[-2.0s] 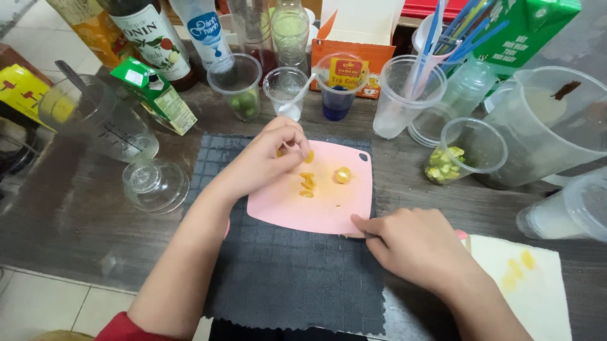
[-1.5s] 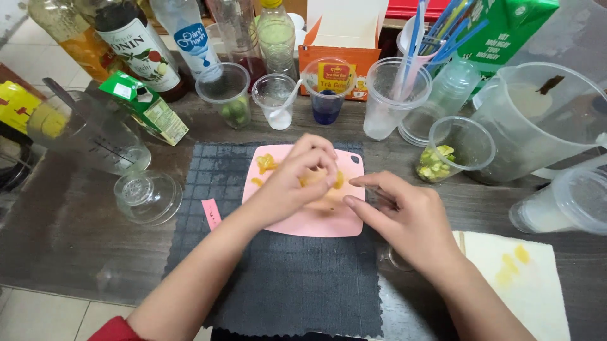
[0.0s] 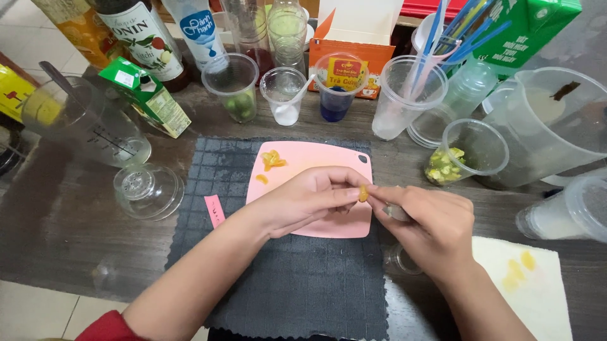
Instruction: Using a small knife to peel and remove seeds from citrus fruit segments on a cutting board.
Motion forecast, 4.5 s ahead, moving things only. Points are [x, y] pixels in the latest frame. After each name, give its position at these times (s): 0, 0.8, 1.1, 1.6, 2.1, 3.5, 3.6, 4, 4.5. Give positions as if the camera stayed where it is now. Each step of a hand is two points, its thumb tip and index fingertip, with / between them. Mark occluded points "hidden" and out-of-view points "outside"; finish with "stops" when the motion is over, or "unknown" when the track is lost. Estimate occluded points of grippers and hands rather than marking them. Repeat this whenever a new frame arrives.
small knife with pink handle: [395, 212] [382, 205] [368, 203] [363, 204] [359, 207] stops
small orange citrus segment: [363, 193] [354, 185] [349, 192] [347, 191] [346, 195] [343, 200] stops
left hand: [360, 194]/[374, 196] [350, 184]/[355, 190] [349, 190]/[347, 192] [347, 189]/[348, 189] [345, 196]/[343, 195] [343, 199]/[341, 200] stops
right hand: [374, 202]/[375, 195] [381, 221]/[367, 187] [371, 213]/[363, 180] [365, 217]/[358, 188] [364, 222]/[358, 194] [365, 226]/[357, 199] [364, 226]/[356, 199] [362, 223]/[355, 199] [364, 220]/[355, 199]

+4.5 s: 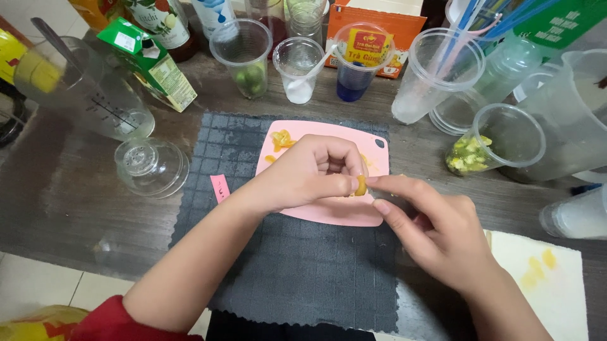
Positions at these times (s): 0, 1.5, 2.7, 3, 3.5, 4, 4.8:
small knife with pink handle: [377, 195] [379, 185] [383, 181] [376, 183] [385, 186] [379, 184] [401, 179]
small orange citrus segment: [360, 186] [367, 176] [361, 162] [356, 145] [287, 127] [286, 140] hidden
left hand: [359, 186]/[358, 187] [359, 177]/[349, 181] [353, 164]/[351, 172] [352, 146]/[352, 146] [283, 128]/[278, 134] [281, 126]/[279, 125] [299, 128]/[292, 116]
right hand: [381, 209]/[373, 186] [380, 197]/[370, 177] [388, 194]/[374, 175] [380, 194]/[372, 161] [402, 182]/[387, 160] [386, 184]/[395, 164] [385, 200]/[406, 161]

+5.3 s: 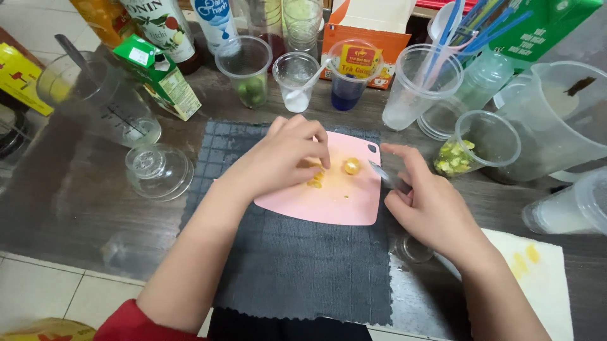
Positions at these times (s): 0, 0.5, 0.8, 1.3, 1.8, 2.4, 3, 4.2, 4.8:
small knife with pink handle: [385, 176] [384, 177] [383, 174] [371, 172] [373, 173] [378, 169] [374, 172] [385, 171] [375, 174]
small orange citrus segment: [321, 169] [314, 163] [321, 164] [357, 153] [366, 158] [368, 154] [363, 158] [358, 151] [363, 156]
left hand: [315, 172]/[322, 171] [314, 168]/[309, 169] [317, 170]/[315, 167] [350, 157]/[348, 162] [360, 163]/[351, 169] [360, 162]/[356, 164] [359, 161]/[360, 164] [351, 153]/[354, 153] [356, 159]/[351, 164]
right hand: [397, 199]/[387, 153] [396, 199]/[385, 155] [382, 188]/[381, 150] [378, 183]/[370, 153] [378, 183]/[371, 161] [384, 180]/[371, 157] [380, 181]/[364, 165] [391, 178]/[373, 161] [378, 185]/[370, 157]

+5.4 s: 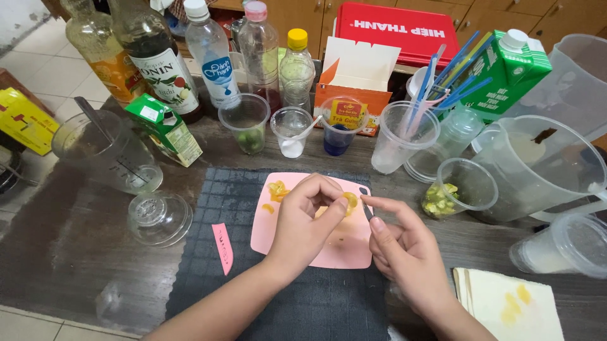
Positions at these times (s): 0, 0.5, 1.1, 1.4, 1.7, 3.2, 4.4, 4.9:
left hand: [344, 200]/[341, 205] [348, 199]/[344, 205] [345, 199]/[343, 202] [343, 196]/[341, 199] [348, 197]/[345, 200] [347, 202]/[348, 206] [348, 204]/[355, 210] [356, 206]/[355, 208]

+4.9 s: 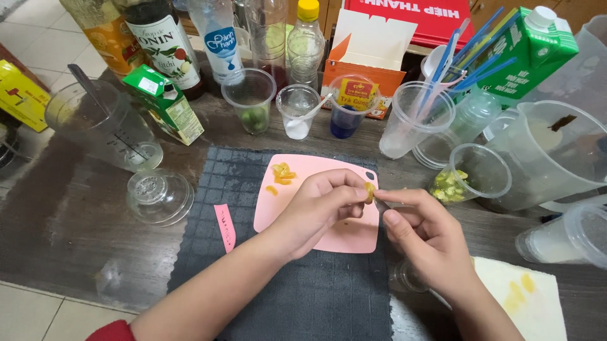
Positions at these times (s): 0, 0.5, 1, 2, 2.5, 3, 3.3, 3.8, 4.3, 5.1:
small orange citrus segment: [369, 191] [367, 193] [364, 189] [366, 188] [367, 191] [367, 195] [370, 201] [366, 197] [367, 202] [370, 209]
left hand: [366, 193]/[365, 196] [367, 197]/[364, 197] [364, 193]/[363, 197] [364, 194]/[363, 199] [365, 196]/[364, 202] [365, 198]/[365, 203] [366, 203]/[365, 208] [363, 201]/[365, 202] [364, 207]/[364, 208] [368, 214]/[366, 213]

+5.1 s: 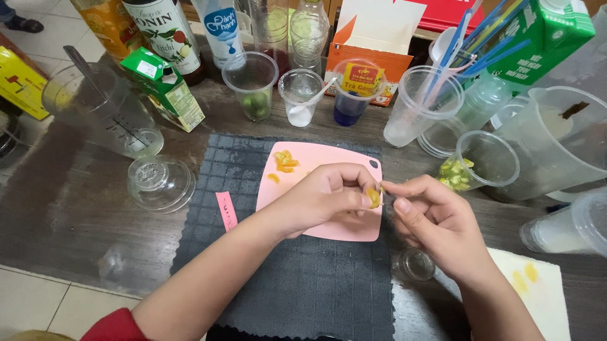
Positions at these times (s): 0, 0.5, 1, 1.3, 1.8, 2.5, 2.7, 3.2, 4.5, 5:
small orange citrus segment: [374, 197] [366, 177] [372, 184] [373, 184] [372, 186] [373, 191] [372, 190] [369, 193] [327, 137] [328, 138]
left hand: [372, 202]/[369, 201] [364, 182]/[370, 185] [370, 191]/[381, 196] [371, 191]/[380, 197] [369, 192]/[381, 197] [370, 196]/[372, 202] [370, 194]/[383, 199] [368, 198]/[380, 203] [322, 142]/[328, 147] [324, 143]/[326, 148]
right hand: [401, 205]/[385, 192] [399, 212]/[387, 177] [392, 214]/[385, 186] [392, 213]/[383, 189] [396, 211]/[381, 191] [406, 209]/[395, 184] [395, 217]/[380, 184] [391, 217]/[377, 194] [394, 215]/[381, 195] [402, 220]/[370, 185]

